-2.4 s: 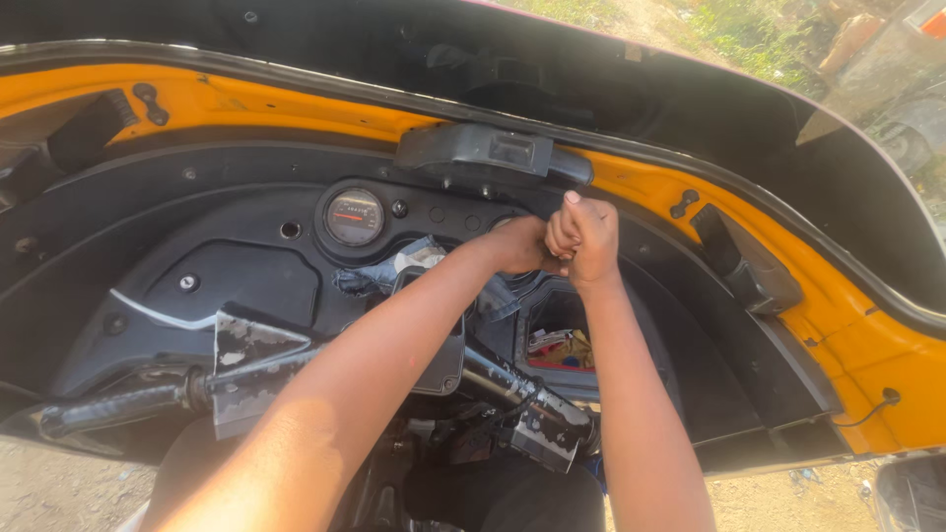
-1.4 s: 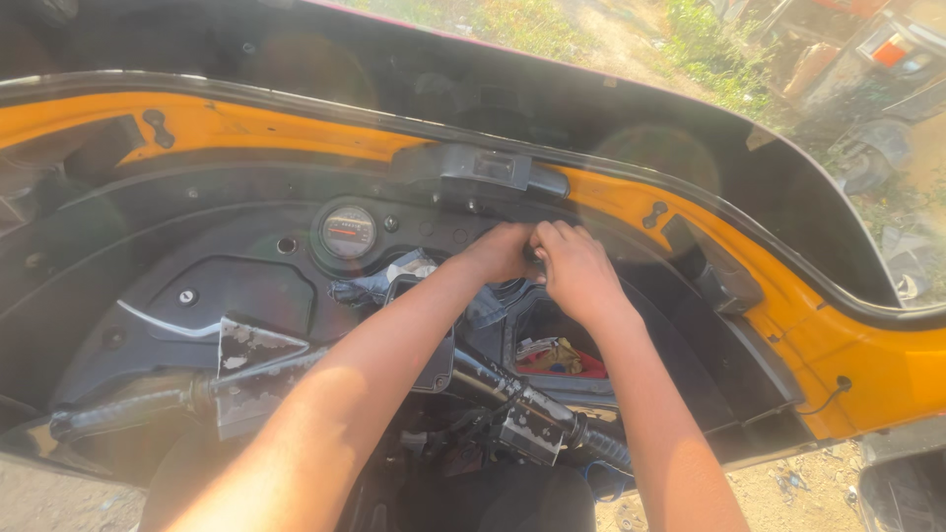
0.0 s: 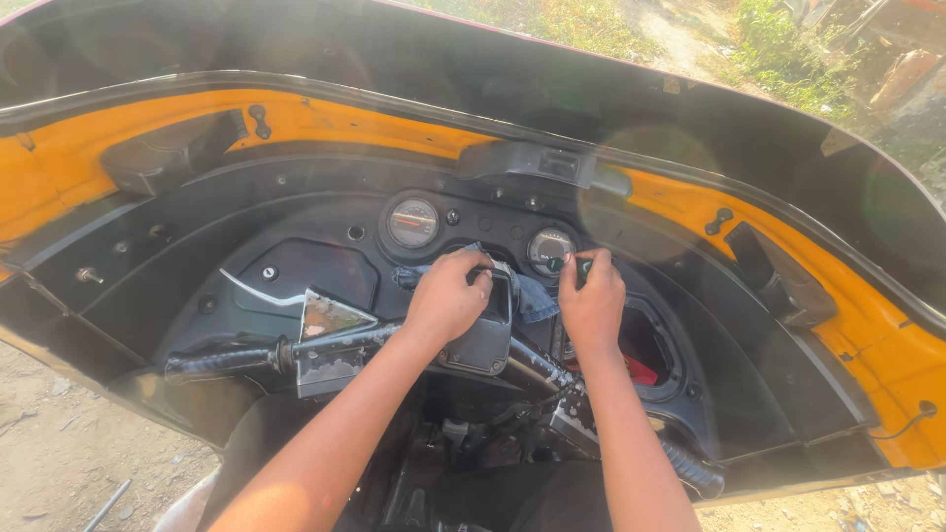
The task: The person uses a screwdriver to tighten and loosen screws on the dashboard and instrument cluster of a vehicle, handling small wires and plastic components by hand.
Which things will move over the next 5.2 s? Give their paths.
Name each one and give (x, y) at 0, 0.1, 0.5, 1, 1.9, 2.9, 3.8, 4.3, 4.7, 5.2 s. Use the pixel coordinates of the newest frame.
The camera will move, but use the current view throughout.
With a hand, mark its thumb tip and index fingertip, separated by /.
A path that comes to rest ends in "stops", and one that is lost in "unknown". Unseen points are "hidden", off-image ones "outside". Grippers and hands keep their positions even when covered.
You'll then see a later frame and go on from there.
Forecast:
green-handled screwdriver: (571, 267) (571, 267) (571, 267) (572, 268) (570, 268) (538, 253) (545, 235) (539, 238) (541, 241) (552, 238)
left hand: (486, 275)/(487, 264) (486, 277)/(490, 264) (487, 276)/(490, 264) (488, 276)/(489, 266) (487, 276)/(489, 266) (492, 281)/(489, 239) (553, 246)/(554, 227) (540, 251)/(539, 232) stops
right hand: (567, 257)/(582, 263) (568, 257)/(581, 262) (566, 259)/(580, 263) (567, 261)/(580, 263) (564, 261)/(578, 264) (538, 265)/(536, 242) (555, 241)/(549, 225) (544, 246)/(540, 227) (540, 245)/(545, 235) (547, 240)/(566, 238)

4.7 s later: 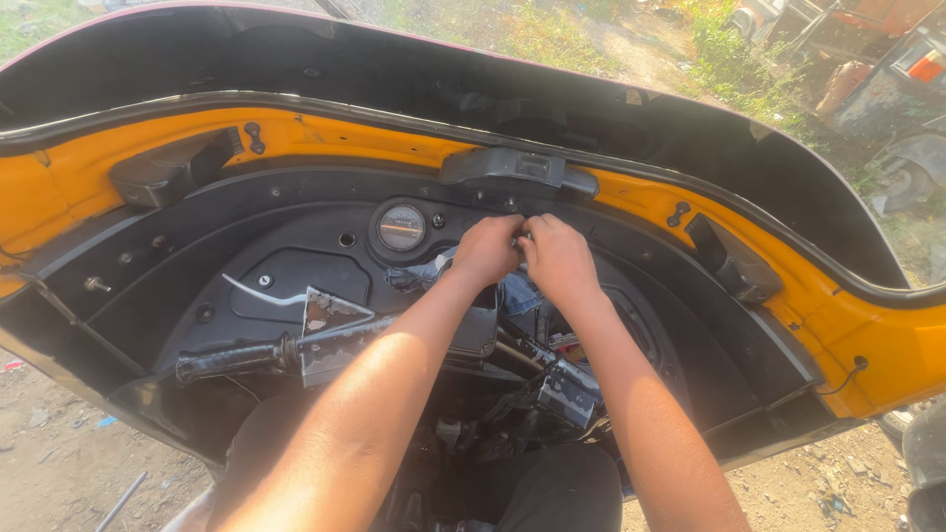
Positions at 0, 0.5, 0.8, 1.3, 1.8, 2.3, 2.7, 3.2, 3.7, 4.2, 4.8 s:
green-handled screwdriver: (523, 238) (533, 235) (523, 244) (521, 241) (531, 233) (535, 231) (522, 235) (521, 236) (520, 247) (541, 240) (568, 259)
left hand: (521, 248)/(524, 232) (519, 249)/(524, 237) (522, 254)/(526, 239) (519, 250)/(528, 235) (518, 240)/(528, 228) (525, 245)/(526, 227) (527, 246)/(528, 228) (522, 243)/(529, 228) (525, 257)/(530, 241) (531, 249)/(535, 232) (483, 203)/(478, 180)
right hand: (522, 240)/(526, 231) (528, 236)/(545, 234) (527, 248)/(528, 227) (537, 245)/(528, 234) (521, 238)/(541, 227) (523, 238)/(537, 212) (536, 240)/(528, 226) (532, 241)/(524, 230) (540, 255)/(535, 249) (531, 245)/(540, 228) (575, 248)/(584, 252)

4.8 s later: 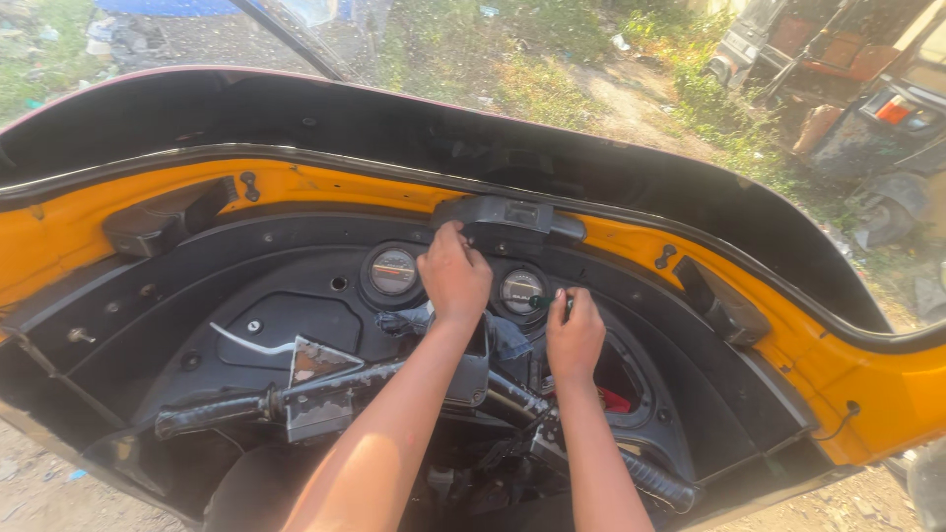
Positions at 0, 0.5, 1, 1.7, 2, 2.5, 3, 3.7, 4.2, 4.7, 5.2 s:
green-handled screwdriver: (553, 303) (550, 304) (549, 304) (535, 309) (504, 291) (518, 285) (499, 287) (518, 278) (550, 299) (550, 298) (532, 303)
left hand: (468, 250)/(462, 228) (466, 255)/(453, 226) (468, 257)/(457, 231) (484, 267)/(483, 260) (504, 294)/(514, 283) (504, 289)/(511, 278) (509, 301)/(507, 287) (507, 286)/(515, 271) (475, 264)/(473, 248) (473, 263)/(469, 251) (472, 266)/(470, 258)
right hand: (559, 292)/(568, 295) (554, 293)/(563, 298) (552, 293)/(561, 296) (520, 302)/(538, 299) (506, 306)/(506, 293) (504, 275)/(524, 271) (515, 292)/(501, 285) (503, 286)/(518, 269) (546, 293)/(558, 297) (545, 294)/(559, 298) (521, 296)/(544, 307)

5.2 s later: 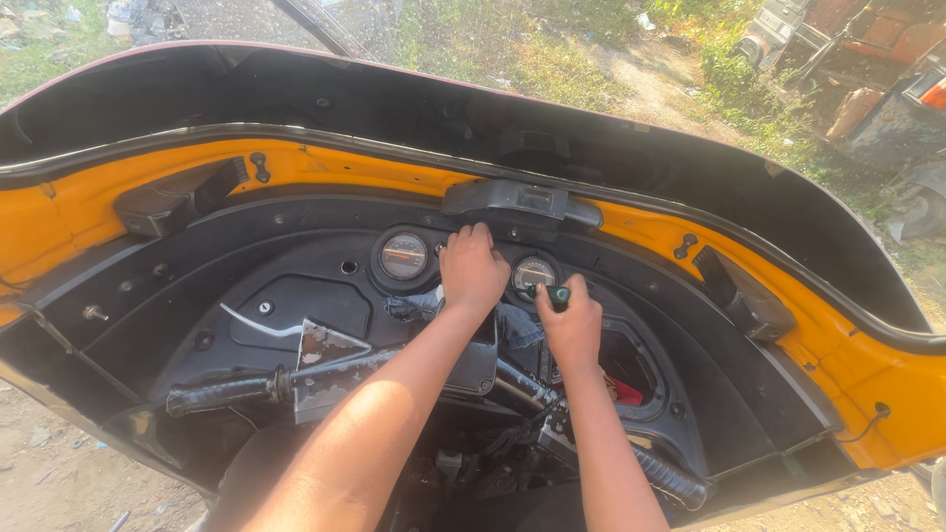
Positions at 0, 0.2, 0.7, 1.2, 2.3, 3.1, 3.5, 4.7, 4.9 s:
left hand: (488, 255)/(487, 246) (490, 255)/(489, 246) (491, 257)/(490, 248) (499, 260)/(498, 254) (551, 285)/(555, 272) (551, 288)/(556, 272) (554, 295)/(555, 278) (546, 297)/(543, 281) (552, 299)/(530, 279)
right hand: (539, 287)/(563, 299) (539, 289)/(560, 301) (546, 288)/(564, 299) (531, 293)/(549, 295) (528, 289)/(533, 267) (540, 286)/(546, 271) (542, 296)/(539, 275) (528, 300)/(528, 272) (523, 302)/(522, 281)

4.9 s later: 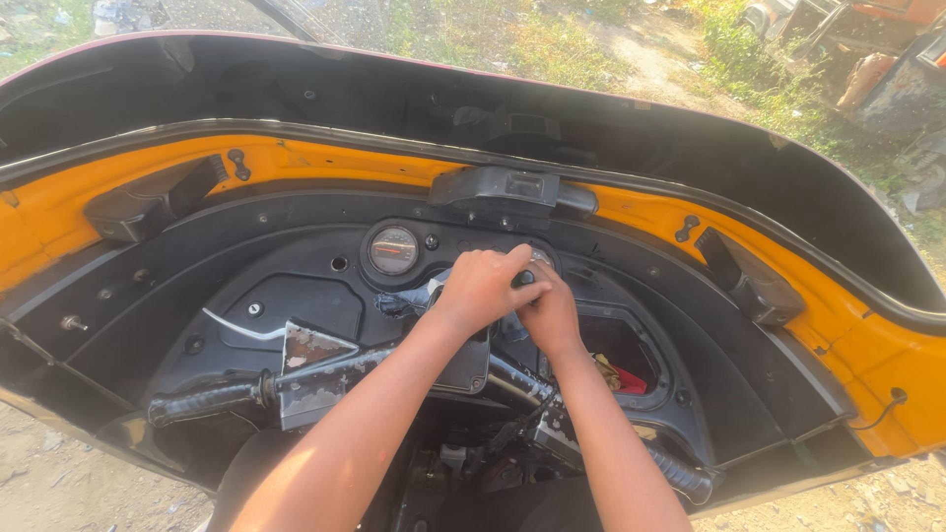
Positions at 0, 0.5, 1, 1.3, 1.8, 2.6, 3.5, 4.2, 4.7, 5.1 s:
left hand: (542, 287)/(519, 268) (543, 286)/(521, 274) (547, 293)/(521, 268) (540, 289)/(544, 268) (543, 285)/(542, 267) (551, 300)/(541, 278) (534, 255)/(496, 274) (538, 275)/(517, 260) (544, 278)/(522, 257) (544, 279)/(525, 258)

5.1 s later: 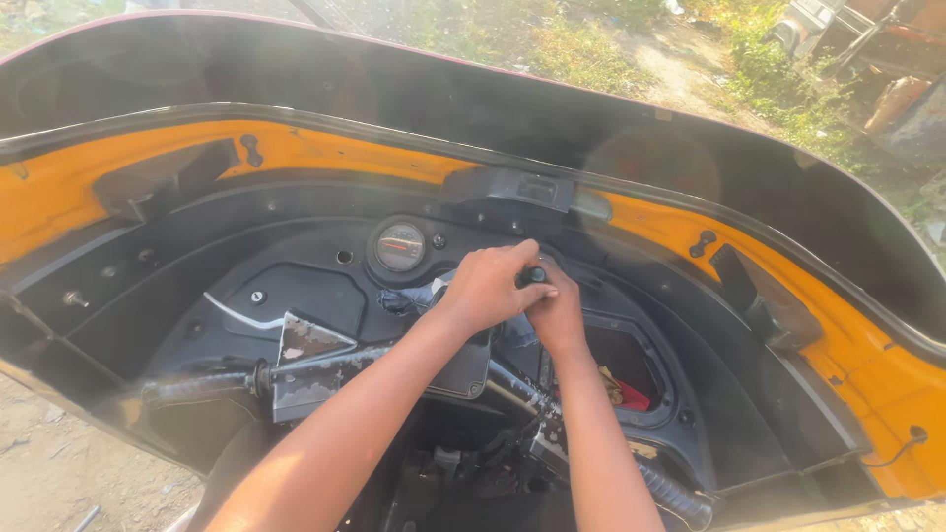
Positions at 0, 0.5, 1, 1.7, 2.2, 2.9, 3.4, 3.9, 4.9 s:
green-handled screwdriver: (532, 276) (533, 278) (532, 274) (512, 247) (290, 321) (223, 371) (220, 364) (215, 364) (386, 316)
left hand: (548, 287)/(530, 265) (549, 295)/(534, 266) (544, 292)/(547, 264) (529, 253)/(513, 239) (240, 252)/(284, 265) (177, 308)/(222, 324) (175, 309)/(218, 325) (168, 309)/(213, 327) (372, 255)/(390, 275)
right hand: (523, 284)/(523, 262) (517, 289)/(521, 271) (516, 286)/(521, 267) (517, 290)/(533, 253) (518, 294)/(515, 286) (522, 296)/(504, 280) stops

